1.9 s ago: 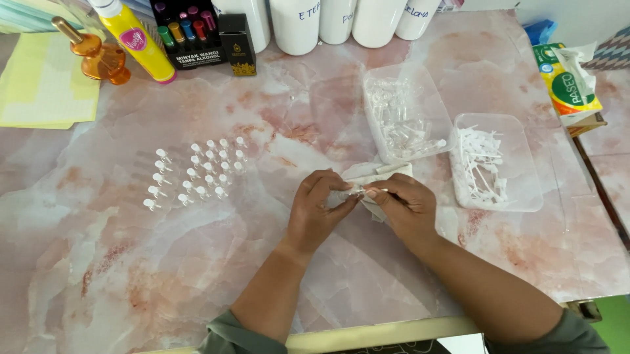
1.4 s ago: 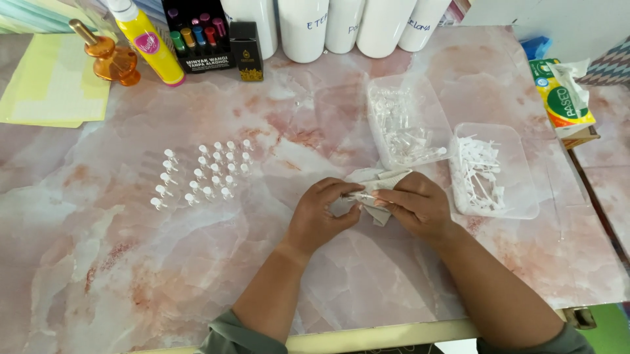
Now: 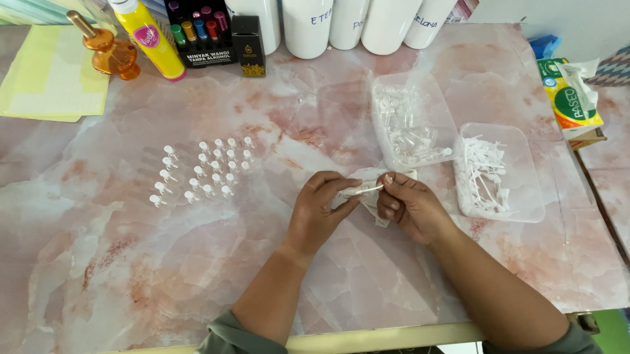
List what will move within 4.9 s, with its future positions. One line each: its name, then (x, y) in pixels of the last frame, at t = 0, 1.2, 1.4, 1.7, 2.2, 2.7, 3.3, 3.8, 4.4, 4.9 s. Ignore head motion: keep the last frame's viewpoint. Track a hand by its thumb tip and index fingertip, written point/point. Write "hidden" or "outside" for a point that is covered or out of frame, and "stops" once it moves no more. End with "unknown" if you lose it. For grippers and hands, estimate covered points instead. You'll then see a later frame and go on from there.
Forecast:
white cotton swab: (368, 190) (376, 191) (368, 195) (369, 198) (373, 195) (370, 197) (387, 185) (369, 200) (361, 196) (371, 194)
left hand: (358, 194)/(359, 181) (357, 198)/(346, 182) (358, 201)/(346, 185) (361, 201)/(354, 184) (360, 202)/(352, 184) (362, 202)/(360, 187) (355, 194)/(349, 177) (361, 199)/(363, 187) (358, 199)/(349, 179) (357, 197)/(351, 179)
right hand: (385, 177)/(377, 185) (387, 185)/(379, 182) (377, 197)/(374, 186) (379, 194)/(379, 191) (377, 195)/(372, 191) (380, 192)/(379, 189) (402, 181)/(401, 182) (381, 199)/(377, 196) (370, 202)/(366, 197) (375, 191)/(370, 194)

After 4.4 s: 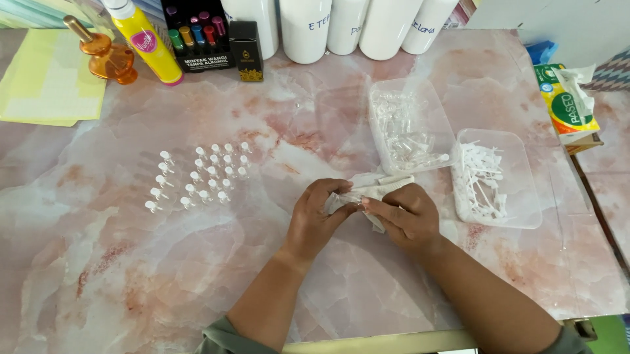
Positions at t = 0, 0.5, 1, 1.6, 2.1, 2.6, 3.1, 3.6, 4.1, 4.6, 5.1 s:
white cotton swab: (360, 201) (370, 198) (365, 198) (372, 197) (384, 197) (374, 202) (369, 196) (362, 203) (367, 204) (360, 202) (367, 201)
left hand: (358, 203)/(348, 184) (356, 201)/(351, 183) (358, 204)/(353, 188) (361, 205)/(356, 189) (358, 205)/(355, 189) (357, 203)/(362, 195) (353, 202)/(351, 191) (354, 203)/(349, 193) (354, 205)/(350, 185) stops
right hand: (370, 206)/(365, 201) (374, 196)/(370, 198) (375, 197)/(373, 194) (389, 190)/(387, 188) (395, 191)/(393, 191) (385, 193)/(383, 198) (380, 184)/(373, 192) (370, 205)/(366, 195) (376, 198)/(372, 202) (374, 200)/(365, 197) (370, 200)/(365, 198)

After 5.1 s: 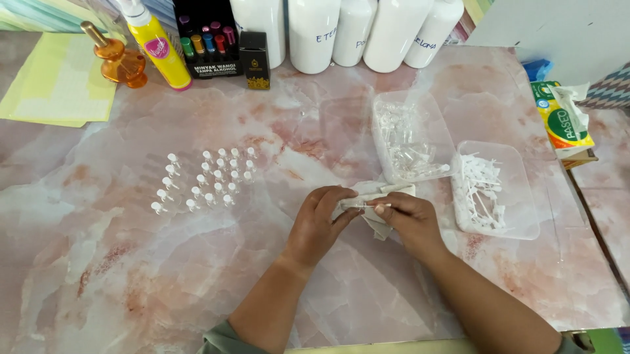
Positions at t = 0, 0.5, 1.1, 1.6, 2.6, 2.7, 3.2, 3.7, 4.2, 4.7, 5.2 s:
small clear glass vial: (352, 206) (359, 207) (349, 202) (355, 203) (351, 206) (352, 206) (345, 205) (349, 201) (346, 201) (310, 174) (319, 171)
white cotton swab: (372, 206) (372, 210) (389, 197) (380, 208) (371, 204) (361, 204) (370, 204) (361, 201) (387, 192) (358, 204) (354, 191)
left hand: (358, 208)/(353, 190) (356, 203)/(356, 197) (357, 203)/(355, 189) (357, 206)/(360, 193) (359, 208)/(359, 196) (358, 208)/(360, 196) (354, 210)/(346, 192) (352, 206)/(349, 189) (357, 208)/(349, 188) (316, 179)/(311, 166) (324, 185)/(311, 162)
right hand: (374, 205)/(370, 202) (372, 210)/(372, 208) (399, 195)/(397, 195) (392, 208)/(390, 207) (381, 203)/(376, 201) (378, 218)/(368, 211) (381, 203)/(374, 205) (371, 209)/(366, 205) (399, 185)/(391, 189) (358, 212)/(350, 203) (361, 214)/(361, 190)

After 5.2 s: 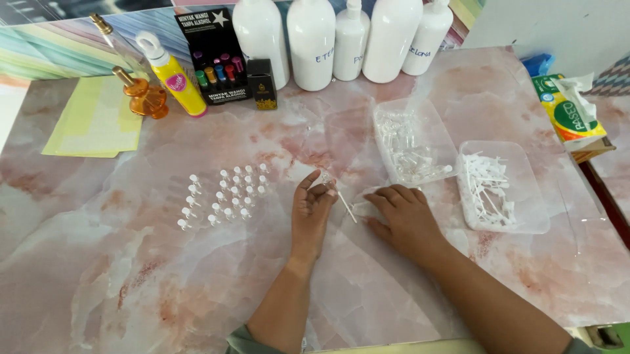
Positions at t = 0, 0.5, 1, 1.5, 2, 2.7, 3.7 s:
small clear glass vial: (326, 180) (343, 191) (362, 200) (365, 200) (367, 202) hidden hidden
white wiping cloth: (374, 201) (371, 201) (378, 207) (376, 211) (381, 212) (386, 219) (379, 215)
left hand: (331, 193)/(318, 173) (355, 202)/(338, 183) (371, 211)/(356, 196) (370, 208)/(366, 192) (372, 211)/(364, 194) (364, 208)/(366, 188) (374, 212)/(375, 199)
right hand: (369, 218)/(368, 195) (377, 218)/(378, 208) (372, 210)/(372, 200) (374, 198)/(376, 199) (370, 203)/(375, 200) (378, 205)/(380, 200) (373, 198)/(372, 196)

